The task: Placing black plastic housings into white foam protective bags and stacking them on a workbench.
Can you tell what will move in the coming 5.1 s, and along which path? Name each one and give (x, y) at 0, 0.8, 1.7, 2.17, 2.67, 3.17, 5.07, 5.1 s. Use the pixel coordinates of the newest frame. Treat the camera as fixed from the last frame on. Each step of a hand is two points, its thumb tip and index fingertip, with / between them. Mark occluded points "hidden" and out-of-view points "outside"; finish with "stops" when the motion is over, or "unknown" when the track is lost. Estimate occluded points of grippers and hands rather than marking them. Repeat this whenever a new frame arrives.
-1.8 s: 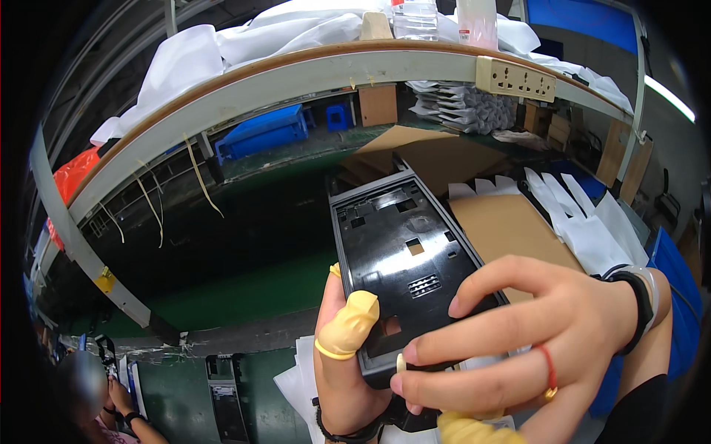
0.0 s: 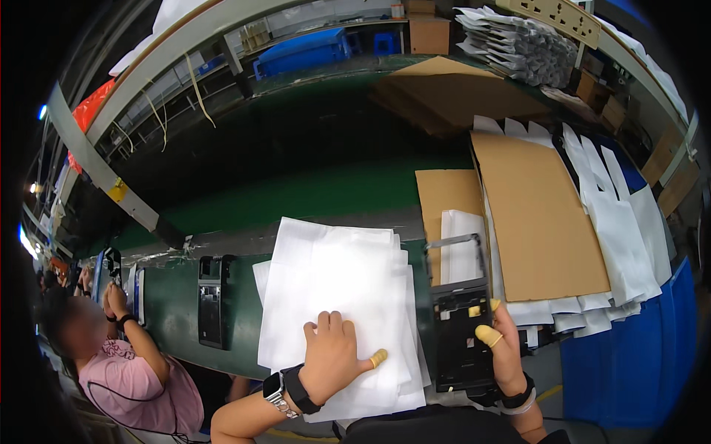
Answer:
black plastic housing: (462, 316) (416, 343) (387, 342) (382, 323) (372, 323) (379, 312) hidden hidden
white foam bag: (333, 294) (318, 296) (349, 290) (355, 265) (383, 268) (390, 280) outside outside
left hand: (375, 352)/(345, 340) (336, 340)/(337, 333) (366, 368)/(358, 368) (354, 361)/(346, 337) (336, 369)/(322, 348) (395, 393)/(388, 367) (153, 13)/outside (169, 4)/outside
right hand: (478, 327)/(473, 303) (442, 354)/(431, 340) (401, 315)/(393, 298) (403, 302)/(403, 287) (392, 316)/(393, 285) (389, 306)/(384, 287) (379, 380)/(359, 358) (378, 380)/(359, 358)

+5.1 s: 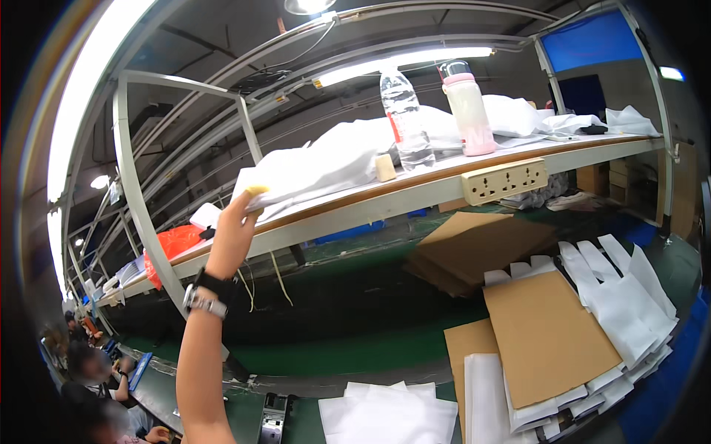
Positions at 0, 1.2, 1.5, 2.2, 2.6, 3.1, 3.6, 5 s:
white foam bag: (309, 169) (313, 176) (313, 173) (330, 172) stops
black plastic housing: hidden hidden hidden hidden (616, 336) hidden hidden (375, 395)
white foam bag: (622, 311) (622, 311) (622, 311) (622, 311) (616, 350) (524, 329) (372, 406) (407, 406)
left hand: (257, 212)/(263, 190) (294, 199)/(289, 201) (297, 198)/(294, 198) (573, 342)/(574, 330) (591, 366)/(599, 344) (519, 366)/(497, 326) (370, 422)/(343, 395) (351, 404)/(361, 391)

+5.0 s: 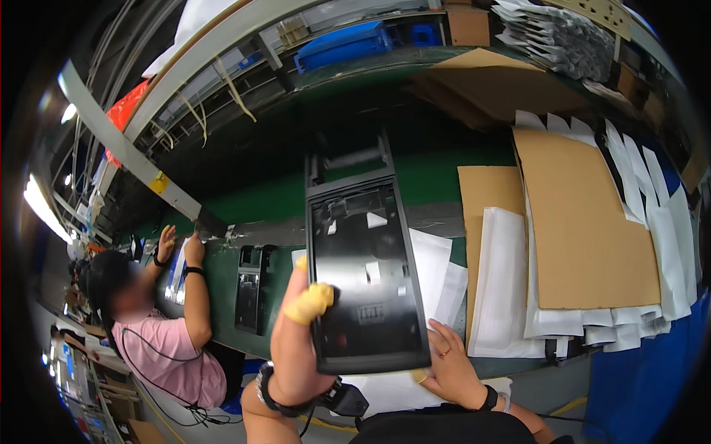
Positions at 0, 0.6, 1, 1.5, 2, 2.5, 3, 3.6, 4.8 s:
black plastic housing: (361, 261) (386, 259) (380, 269) (366, 274) (383, 287) (353, 285) (316, 233) (334, 146) (270, 187)
white foam bag: (670, 261) (670, 261) (670, 261) (670, 261) (670, 261) (670, 261) (670, 261) (670, 261) (502, 204)
left hand: (320, 281)/(340, 250) (296, 250)/(353, 244) (298, 259)/(348, 245) (325, 282)/(342, 270) (391, 314)/(375, 298) (326, 312)/(349, 286) (291, 252)/(319, 260) (350, 151)/(339, 152) (421, 215)/(423, 189)
right hand: (417, 373)/(417, 357) (421, 372)/(425, 360) (421, 370)/(422, 355) (419, 370)/(421, 347) (414, 370)/(414, 343) (424, 362)/(423, 345) (426, 359)/(427, 347) (424, 356)/(420, 328) (411, 360)/(411, 334)

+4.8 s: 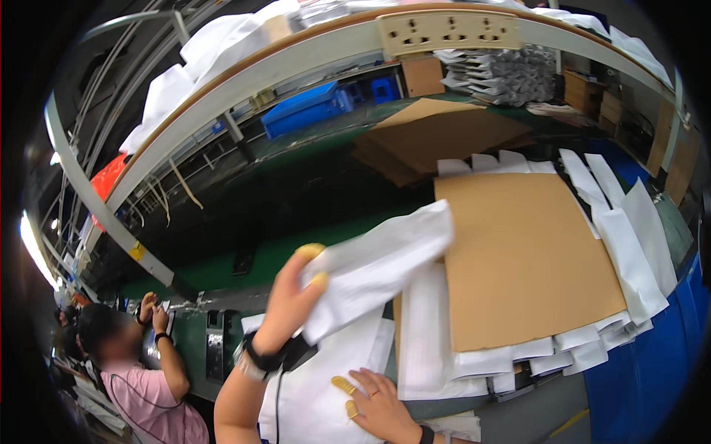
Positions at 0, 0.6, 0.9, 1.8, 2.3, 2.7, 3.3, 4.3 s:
black plastic housing: hidden (333, 349) (322, 349) (279, 316) (284, 323) (291, 329) (291, 286) (360, 170)
white foam bag: (372, 266) (238, 330) stops
left hand: (327, 281)/(329, 257) (315, 389)/(292, 355) (292, 381)/(290, 375) (192, 326)/(218, 315) (184, 338)/(206, 329) (193, 346)/(219, 317) (233, 325)/(250, 302) (370, 179)/(360, 177)
right hand: (352, 407)/(348, 383) (359, 410)/(354, 386) (354, 412)/(356, 394) (362, 409)/(363, 391) (363, 409)/(361, 390) (363, 410)/(363, 391) (364, 410)/(362, 391) (349, 411)/(341, 390)

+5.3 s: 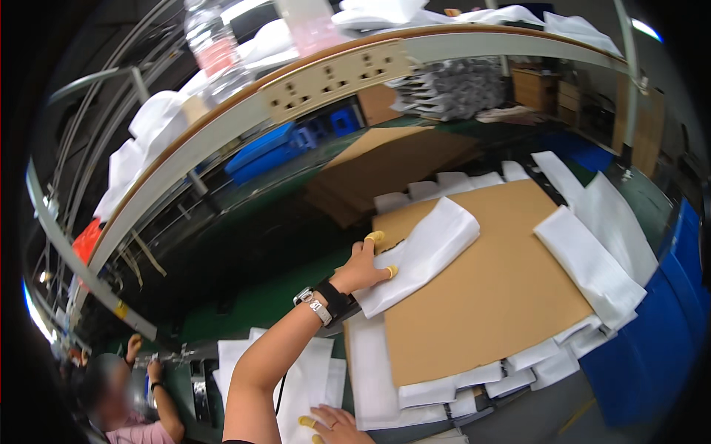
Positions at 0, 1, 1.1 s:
white foam bag: (420, 255) (248, 381) (248, 381)
left hand: (394, 269)/(379, 239) (293, 432)/(275, 408) (289, 430)/(275, 408)
right hand: (319, 440)/(305, 421) (323, 442)/(326, 420) (325, 442)/(326, 420)

